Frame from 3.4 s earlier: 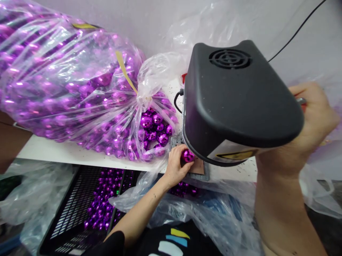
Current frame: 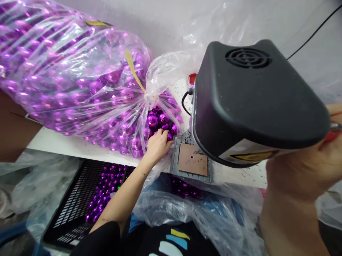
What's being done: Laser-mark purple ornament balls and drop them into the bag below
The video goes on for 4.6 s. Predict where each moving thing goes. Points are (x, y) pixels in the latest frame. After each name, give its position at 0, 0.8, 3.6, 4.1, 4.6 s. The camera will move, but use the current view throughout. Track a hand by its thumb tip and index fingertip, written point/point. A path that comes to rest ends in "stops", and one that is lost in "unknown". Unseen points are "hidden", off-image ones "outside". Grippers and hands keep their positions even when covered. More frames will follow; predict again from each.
red-handled machine lever: (332, 133) (323, 105) hidden hidden hidden
purple ornament ball: hidden (179, 149) (193, 157) (193, 178) hidden
left hand: (170, 139)/(169, 133) (180, 149)/(181, 142) (200, 162)/(197, 149) (184, 171)/(183, 155) (166, 151)/(166, 141)
right hand: (322, 115)/(279, 118) (290, 91)/(278, 106) unknown

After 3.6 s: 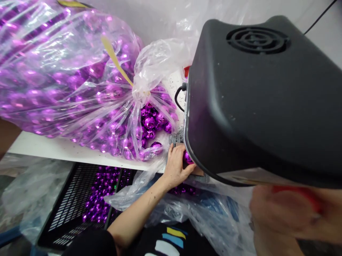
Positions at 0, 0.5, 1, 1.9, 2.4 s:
purple ornament ball: (189, 157) (188, 181) hidden hidden hidden
purple ornament ball: (156, 149) (156, 149) (160, 147) (159, 141) (177, 154)
left hand: (196, 163)/(193, 149) (180, 173)/(178, 157) (161, 152)/(160, 141) (161, 144)/(162, 138) (179, 153)/(179, 148)

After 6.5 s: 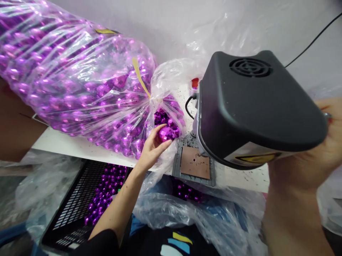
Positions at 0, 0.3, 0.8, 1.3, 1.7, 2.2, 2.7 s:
red-handled machine lever: (328, 119) (324, 111) (323, 111) (323, 111) (323, 112) (321, 116) (320, 116)
purple ornament ball: (166, 134) (182, 152) (114, 167) hidden hidden hidden hidden
purple ornament ball: hidden hidden hidden hidden (183, 154) (190, 156) (197, 159)
left hand: (171, 140)/(167, 125) (178, 149)/(183, 145) (119, 166)/(119, 157) (171, 140)/(171, 137) (183, 155)/(182, 145) (194, 162)/(193, 151) (203, 167)/(201, 155)
right hand: (301, 103)/(281, 114) (298, 97)/(281, 112) (298, 99)/(280, 111) (297, 99)/(281, 110) (295, 99)/(284, 113) (299, 99)/(283, 113) (300, 98)/(282, 113)

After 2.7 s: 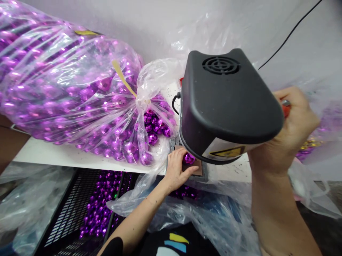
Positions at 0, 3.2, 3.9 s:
purple ornament ball: hidden (159, 142) (182, 154)
left hand: (195, 164)/(192, 153) (165, 148)/(160, 134) (186, 157)/(182, 145)
right hand: (267, 92)/(256, 107) (273, 98)/(253, 102) (262, 93)/(253, 105)

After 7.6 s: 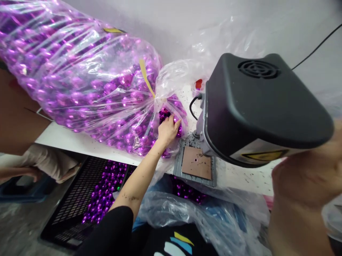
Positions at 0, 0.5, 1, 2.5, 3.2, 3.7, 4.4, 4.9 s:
red-handled machine lever: hidden hidden (331, 115) (274, 192) (265, 193) (286, 178) outside outside
purple ornament ball: hidden (183, 150) (194, 155) (198, 159) (200, 158) (200, 159) hidden hidden
left hand: (179, 121)/(175, 116) (180, 145)/(184, 144) (198, 161)/(195, 147) (206, 165)/(204, 155) (206, 165)/(204, 153) (204, 165)/(202, 152) (167, 154)/(165, 146) (170, 150)/(172, 148)

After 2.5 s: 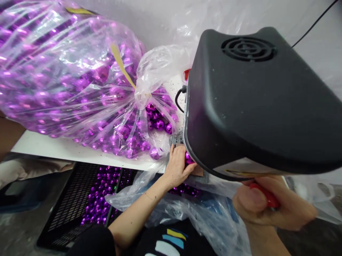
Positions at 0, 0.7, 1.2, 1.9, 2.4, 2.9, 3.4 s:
red-handled machine lever: (264, 195) (254, 193) (277, 181) outside outside outside outside
purple ornament ball: (156, 153) (156, 153) (156, 153) (159, 150) (158, 152) (164, 141) (177, 150)
left hand: (197, 163)/(195, 152) (197, 163)/(195, 150) (195, 163)/(193, 149) (156, 154)/(154, 145) (160, 150)/(162, 147) (167, 149)/(165, 132) (172, 145)/(178, 144)
right hand: (243, 182)/(244, 186) (232, 181)/(233, 183) unknown

